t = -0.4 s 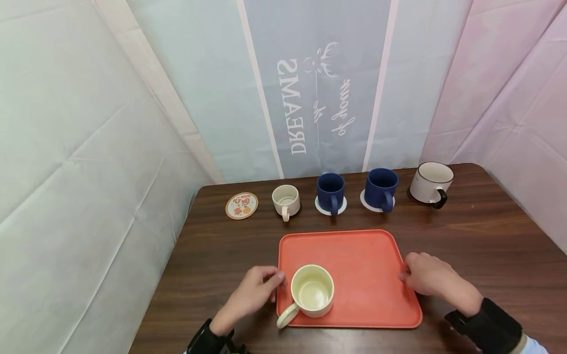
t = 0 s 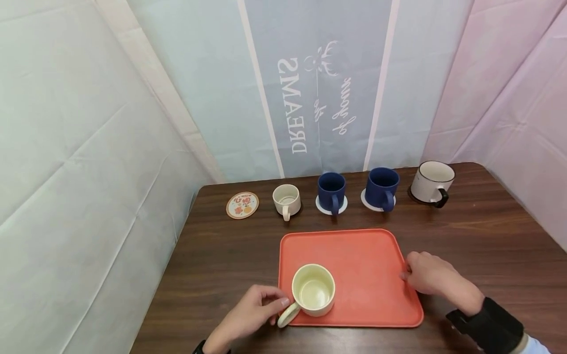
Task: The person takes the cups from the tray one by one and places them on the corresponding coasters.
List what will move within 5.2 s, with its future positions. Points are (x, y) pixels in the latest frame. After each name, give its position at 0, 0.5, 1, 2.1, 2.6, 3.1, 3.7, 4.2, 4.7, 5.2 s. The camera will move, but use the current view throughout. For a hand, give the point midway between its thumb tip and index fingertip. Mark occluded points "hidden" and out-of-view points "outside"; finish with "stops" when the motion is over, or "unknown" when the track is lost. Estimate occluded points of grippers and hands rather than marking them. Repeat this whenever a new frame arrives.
pale yellow mug: (313, 290) (312, 291) (312, 292) (291, 257) (271, 235) (264, 224) (251, 213) (244, 206) (238, 198) (237, 197)
left hand: (295, 310) (295, 326) (294, 327) (283, 292) (269, 266) (263, 251) (252, 237) (246, 227) (242, 218) (240, 215)

